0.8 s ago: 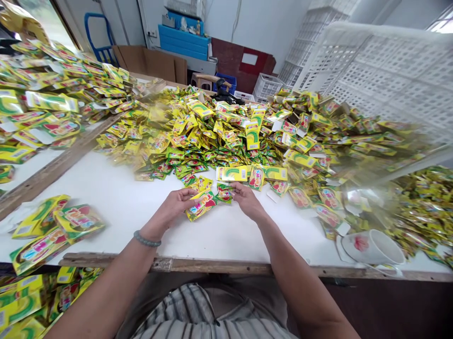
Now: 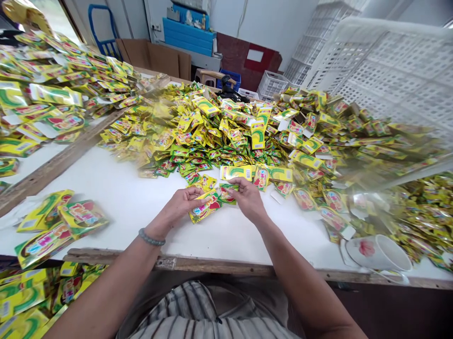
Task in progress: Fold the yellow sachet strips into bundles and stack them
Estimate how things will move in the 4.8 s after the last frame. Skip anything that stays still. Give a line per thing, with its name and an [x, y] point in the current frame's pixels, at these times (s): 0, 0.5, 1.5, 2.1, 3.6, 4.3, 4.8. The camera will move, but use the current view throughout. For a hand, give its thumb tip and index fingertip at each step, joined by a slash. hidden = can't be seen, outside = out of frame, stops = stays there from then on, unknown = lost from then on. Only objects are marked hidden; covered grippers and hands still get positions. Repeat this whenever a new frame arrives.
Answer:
small yellow sachet: [207, 184] [207, 184] [225, 202] [226, 202] [224, 194] stops
left hand: [212, 201]/[206, 196] [214, 211]/[214, 199] [211, 210]/[213, 195] [215, 209]/[216, 197] stops
right hand: [226, 189]/[227, 182] [217, 193]/[221, 186] [226, 196]/[219, 195] [222, 200]/[226, 190] [225, 191]/[233, 191] [224, 203]/[231, 198] [221, 201]/[225, 201]

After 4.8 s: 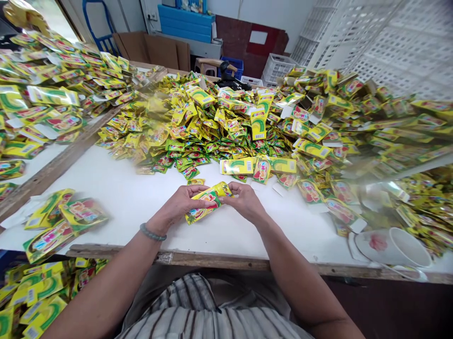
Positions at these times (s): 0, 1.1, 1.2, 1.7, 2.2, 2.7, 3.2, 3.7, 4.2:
yellow printed carton: [203, 204] [200, 200] [202, 199] [201, 196] [201, 203] [209, 205] [196, 197] [154, 192] [107, 213]
left hand: [214, 204]/[215, 190] [213, 193]/[212, 184] [213, 191]/[211, 183] [215, 191]/[210, 178] [214, 189]/[207, 182] [214, 192]/[209, 186] [206, 183]/[202, 178] [161, 188]/[159, 187] unknown
right hand: [218, 196]/[223, 195] [218, 193]/[218, 197] [215, 192]/[214, 199] [218, 189]/[224, 179] [216, 189]/[214, 184] [216, 190]/[216, 191] [214, 191]/[208, 181] [229, 183]/[226, 168] [241, 170]/[237, 165]

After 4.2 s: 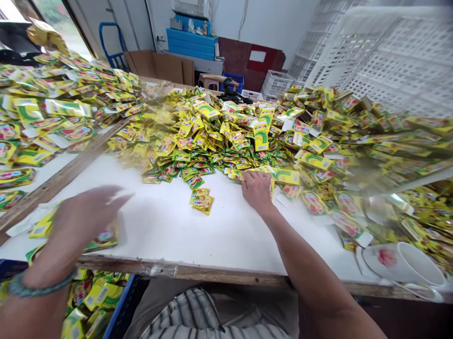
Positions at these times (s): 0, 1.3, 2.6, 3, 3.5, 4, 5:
yellow printed carton: [242, 175] [184, 197] [195, 210] [192, 217] [183, 201] [190, 210] [195, 210]
small green sachet: hidden [222, 183] [221, 187] [213, 202] [195, 182] [207, 192] hidden
small yellow sachet: [202, 202] [202, 202] hidden hidden [206, 202] [223, 186] [206, 191]
right hand: [245, 180]/[241, 175] [224, 181]/[222, 179] [219, 187]/[221, 186] [211, 201]/[209, 198] [208, 202]/[215, 198] [223, 184]/[227, 184] [211, 194]/[209, 197]

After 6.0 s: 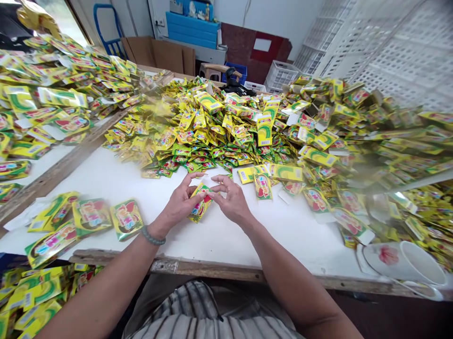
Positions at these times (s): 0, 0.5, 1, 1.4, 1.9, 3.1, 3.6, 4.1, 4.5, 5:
yellow printed carton: [201, 202] [200, 200] [202, 198] [201, 201] [202, 202] [202, 202] [200, 202] [199, 201] [192, 201] [173, 203]
left hand: [209, 192]/[204, 177] [209, 189]/[203, 178] [209, 188]/[201, 176] [210, 191]/[203, 182] [211, 192]/[208, 186] [210, 190]/[206, 188] [208, 187]/[206, 187] [204, 184]/[202, 183] [200, 186]/[196, 185] [186, 183]/[184, 185]
right hand: [207, 192]/[210, 182] [208, 188]/[209, 186] [212, 187]/[210, 181] [210, 191]/[210, 186] [215, 193]/[215, 189] [216, 190]/[211, 192] [216, 191]/[212, 189] [208, 192]/[205, 182] [207, 189]/[203, 179] [224, 185]/[225, 182]

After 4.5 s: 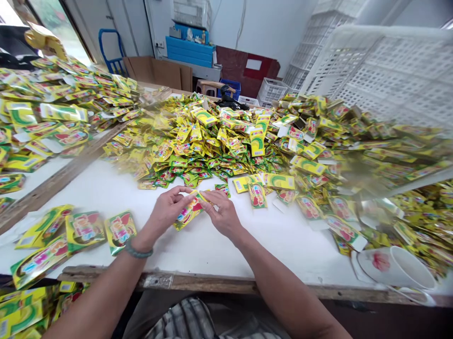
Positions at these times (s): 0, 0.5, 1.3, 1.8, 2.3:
yellow printed carton: [189, 211] [170, 213] [136, 217] stops
left hand: [196, 195]/[193, 194] [183, 192]/[181, 195] [212, 196]/[207, 194] [218, 190]/[210, 184] [223, 192]/[214, 189]
right hand: [204, 199]/[200, 189] [221, 194]/[222, 191] [227, 191]/[229, 181] [223, 188]/[229, 180] unknown

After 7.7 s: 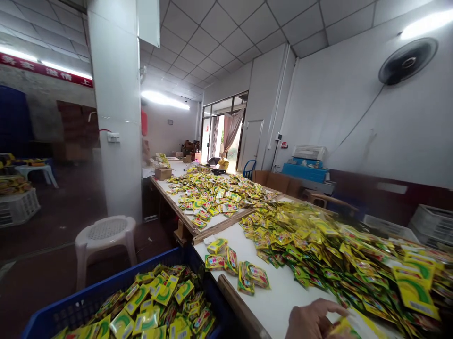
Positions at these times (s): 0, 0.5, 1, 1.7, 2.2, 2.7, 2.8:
yellow printed carton: [352, 328] [335, 333] outside [304, 324] [282, 311] [242, 257] [224, 244]
left hand: outside/[348, 320] outside/[345, 333] outside/[320, 314] [311, 312]/[305, 299] [292, 289]/[291, 286] [250, 245]/[247, 243] [236, 235]/[229, 238]

